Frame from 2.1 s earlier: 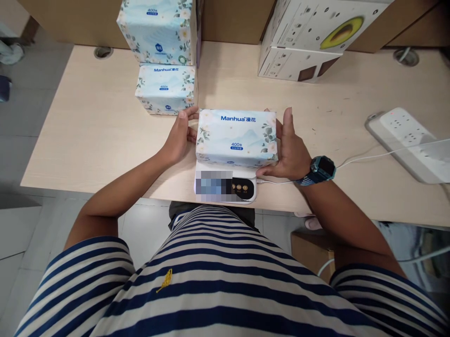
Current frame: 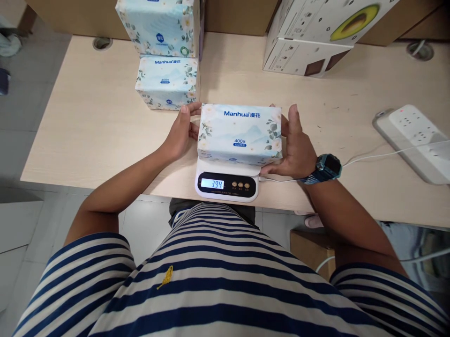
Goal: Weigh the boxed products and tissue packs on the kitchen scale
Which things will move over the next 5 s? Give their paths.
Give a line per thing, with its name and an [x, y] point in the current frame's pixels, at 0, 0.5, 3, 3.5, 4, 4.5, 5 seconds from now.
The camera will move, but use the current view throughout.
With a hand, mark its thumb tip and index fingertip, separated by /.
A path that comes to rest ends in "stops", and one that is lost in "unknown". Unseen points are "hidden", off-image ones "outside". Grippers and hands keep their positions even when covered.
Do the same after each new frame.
Manhua floral tissue pack: [240, 133] [240, 133] hidden [144, 63] [142, 60] [144, 40] [144, 40]
right hand: [256, 180]/[295, 104] [265, 168]/[301, 98] unknown

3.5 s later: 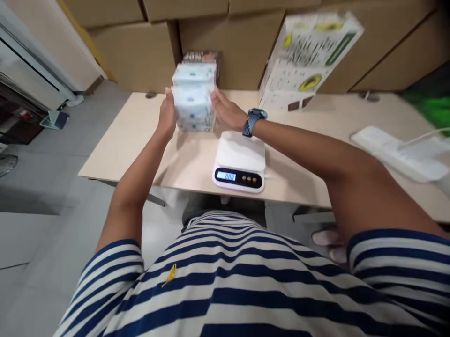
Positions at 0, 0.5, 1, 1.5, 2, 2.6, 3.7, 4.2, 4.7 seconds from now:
Su-per Meal avocado box: [315, 41] [315, 41] [315, 41] [315, 41] [324, 35] [246, 138] [250, 138] stops
right hand: [208, 101]/[211, 89] [217, 126]/[225, 96] [303, 91]/[325, 65] [307, 83]/[328, 67] [387, 27]/[364, 28] [274, 183]/[274, 157] [309, 187]/[340, 162] [310, 187]/[343, 165] [306, 182]/[325, 158]

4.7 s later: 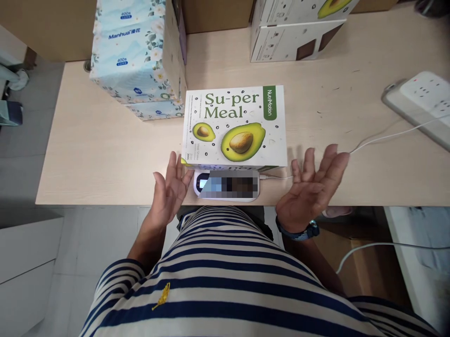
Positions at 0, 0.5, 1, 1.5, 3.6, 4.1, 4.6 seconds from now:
Su-per Meal avocado box: [235, 127] [235, 127] [212, 141] [147, 161] [131, 134] stops
Su-per Meal avocado box: [306, 10] [306, 10] [306, 10] [306, 10] outside outside outside
left hand: [152, 170]/[179, 145] [152, 157]/[173, 141] [163, 187]/[166, 143] [122, 184]/[113, 163] outside outside outside
right hand: [312, 186]/[346, 146] [335, 154]/[336, 124] [262, 170]/[252, 135] [171, 202]/[160, 168] unknown

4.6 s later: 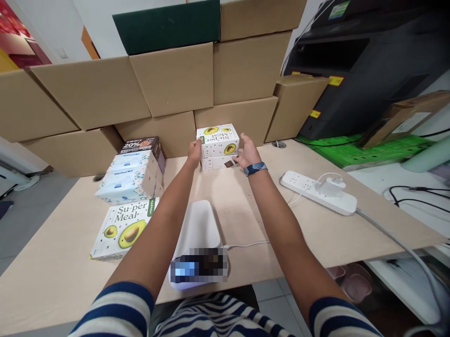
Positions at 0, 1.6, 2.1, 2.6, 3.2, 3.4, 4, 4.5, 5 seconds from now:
Su-per Meal avocado box: [219, 140] [223, 133] [209, 176] [206, 223] [209, 225] [212, 224] [215, 225] [215, 227] [217, 218]
left hand: [202, 134]/[201, 143] [201, 130]/[206, 133] [153, 232]/[141, 193] [180, 268]/[161, 236] [198, 279]/[170, 240] [200, 275]/[171, 241] [207, 289]/[184, 248] [206, 290]/[187, 247] [190, 274]/[173, 241]

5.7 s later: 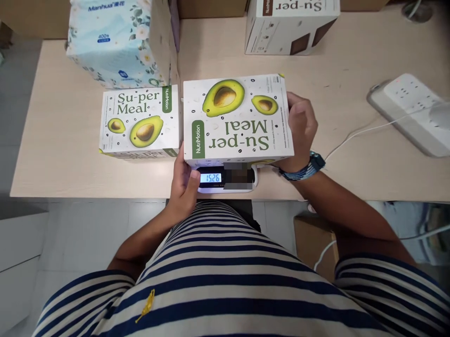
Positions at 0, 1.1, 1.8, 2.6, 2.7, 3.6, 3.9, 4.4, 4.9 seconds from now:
left hand: [197, 177]/[192, 145] [115, 198]/[153, 125] [142, 120]/[180, 49] [149, 73]/[183, 63] [157, 72]/[178, 58] [177, 82]/[187, 62] [176, 83]/[186, 64] [178, 81]/[185, 60] [179, 81]/[187, 59]
right hand: [300, 98]/[279, 96] [329, 101]/[288, 85] [321, 103]/[275, 85] [325, 101]/[268, 81] [321, 101]/[269, 80] [333, 98]/[283, 78] [335, 97]/[284, 77] [336, 97]/[285, 82] [333, 98]/[284, 84]

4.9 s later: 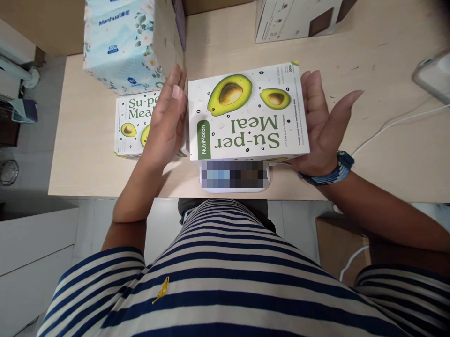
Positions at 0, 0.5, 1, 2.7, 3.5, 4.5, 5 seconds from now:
Su-per Meal avocado box: [247, 111] [247, 111] [247, 111] [247, 111] [247, 111] [129, 114] [135, 112]
left hand: [180, 81]/[189, 56] [178, 86]/[189, 62] [180, 87]/[190, 61] outside [178, 154]/[175, 110] [36, 126]/[53, 117] [43, 127]/[60, 112]
right hand: [359, 82]/[299, 71] [365, 82]/[300, 70] [369, 86]/[303, 68] outside [402, 125]/[357, 88] unknown

